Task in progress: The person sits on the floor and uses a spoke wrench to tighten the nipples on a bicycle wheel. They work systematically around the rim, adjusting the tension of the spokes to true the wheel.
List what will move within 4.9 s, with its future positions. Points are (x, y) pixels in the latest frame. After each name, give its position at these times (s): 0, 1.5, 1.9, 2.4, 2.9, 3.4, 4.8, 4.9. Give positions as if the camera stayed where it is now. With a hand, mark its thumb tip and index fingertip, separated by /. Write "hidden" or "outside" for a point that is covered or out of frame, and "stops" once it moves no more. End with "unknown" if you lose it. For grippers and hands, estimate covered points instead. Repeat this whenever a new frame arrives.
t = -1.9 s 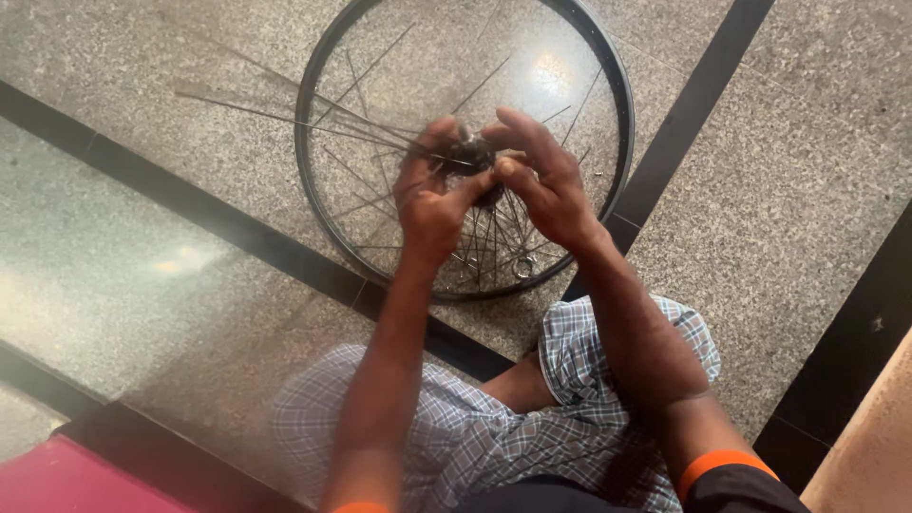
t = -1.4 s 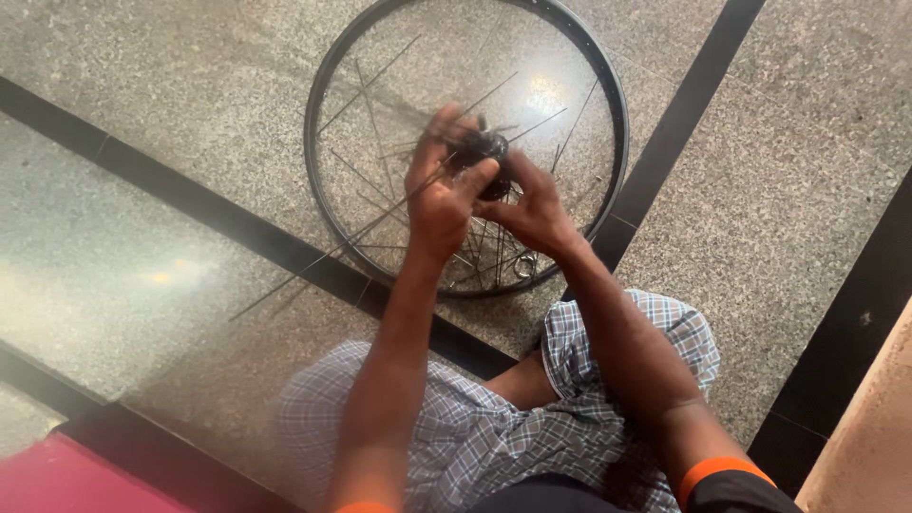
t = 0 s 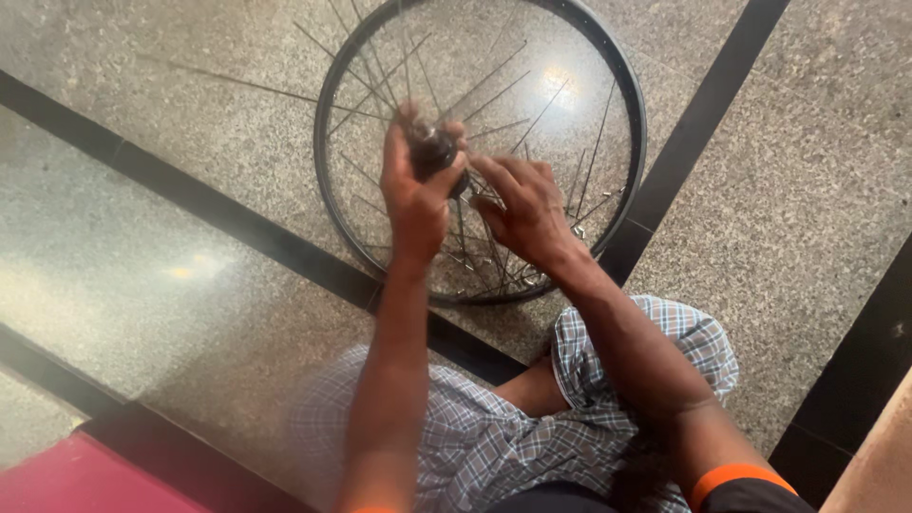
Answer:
black bicycle wheel hub: (439, 157) (506, 191) (504, 194) (497, 198) (495, 192) (493, 181) (477, 158) (473, 158)
left hand: (461, 158)/(422, 104) (525, 203)/(496, 160) (520, 202)/(501, 172) (523, 202)/(497, 156) (525, 201)/(488, 146) (523, 192)/(476, 130) (492, 159)/(465, 119) (493, 158)/(472, 128)
right hand: (474, 198)/(475, 166) (505, 164)/(559, 86) (507, 158)/(527, 112) (503, 169)/(524, 121) (510, 169)/(535, 115) (542, 149)/(544, 108) (485, 196)/(489, 162) (483, 192)/(486, 165)

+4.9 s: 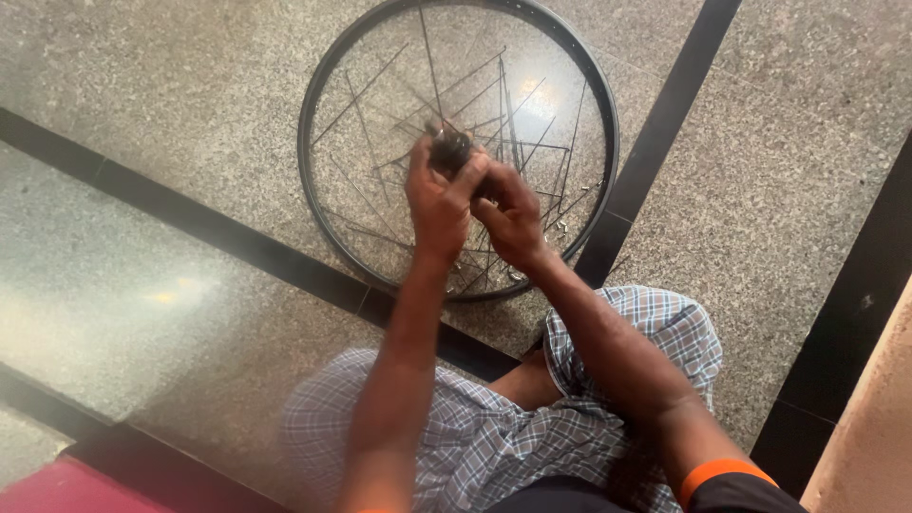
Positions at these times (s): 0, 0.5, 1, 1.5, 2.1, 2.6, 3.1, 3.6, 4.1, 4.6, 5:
black bicycle wheel hub: (459, 158) (457, 160) (449, 157) (479, 156) (490, 157) (464, 153) (473, 164) (379, 156) (417, 168) (460, 184) (469, 205)
thin black spoke: hidden (362, 65) (439, 65) (439, 68) (467, 71) (431, 68) (473, 77) (441, 163) (466, 162) hidden hidden
left hand: (478, 157)/(457, 129) (467, 160)/(438, 125) (468, 162)/(454, 123) (482, 171)/(468, 128) (482, 175)/(467, 129) (472, 167)/(456, 125) (479, 174)/(474, 135) (397, 148)/(364, 112) (436, 151)/(418, 118) (473, 174)/(459, 148) (472, 181)/(466, 171)
right hand: (470, 192)/(471, 165) (469, 193)/(481, 150) (483, 189)/(477, 178) (480, 189)/(476, 173) (496, 174)/(489, 171) (491, 182)/(488, 175) (493, 176)/(484, 177) (488, 204)/(478, 204) (491, 192)/(486, 196) (513, 192)/(506, 179) (479, 220)/(481, 185)

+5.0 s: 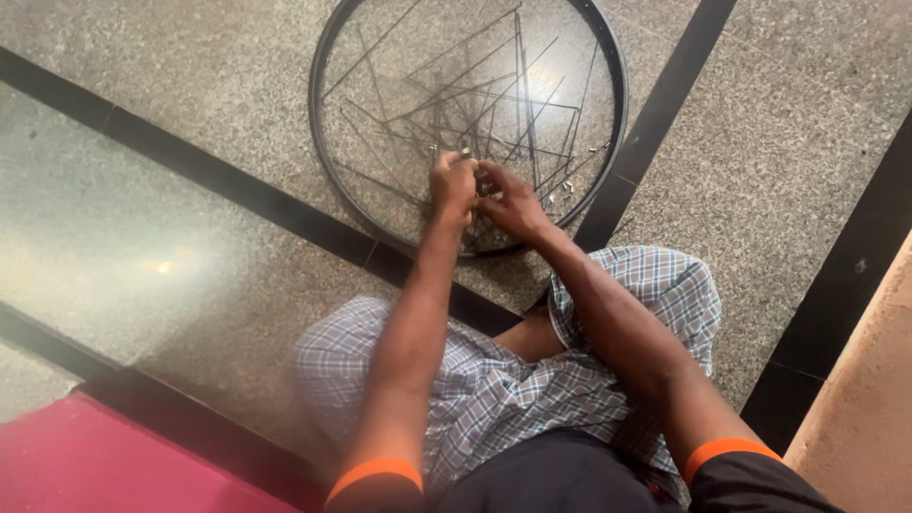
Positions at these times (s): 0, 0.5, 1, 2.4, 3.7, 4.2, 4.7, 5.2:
black bicycle wheel hub: (472, 178) (472, 200) (472, 200) (472, 200) (472, 200) (472, 200) (456, 184) (466, 184)
black bicycle rim: (467, 103) (467, 103) (478, 130) (480, 107) hidden hidden hidden hidden
thin black spoke: hidden hidden hidden hidden (632, 239) (632, 239) (548, 236) (504, 252)
left hand: (473, 162)/(467, 152) (345, 164)/(334, 158) (345, 195)/(343, 204) (347, 178)/(374, 183) (435, 154)/(435, 148) (413, 192)/(403, 188) (472, 177)/(450, 179) (474, 177)/(467, 185)
right hand: (479, 200)/(482, 164) (490, 235)/(485, 220) (493, 250)/(493, 243) (532, 229)/(541, 218) (767, 42)/(784, 29) (612, 174)/(628, 175) (552, 189)/(556, 182) (516, 187)/(519, 173)

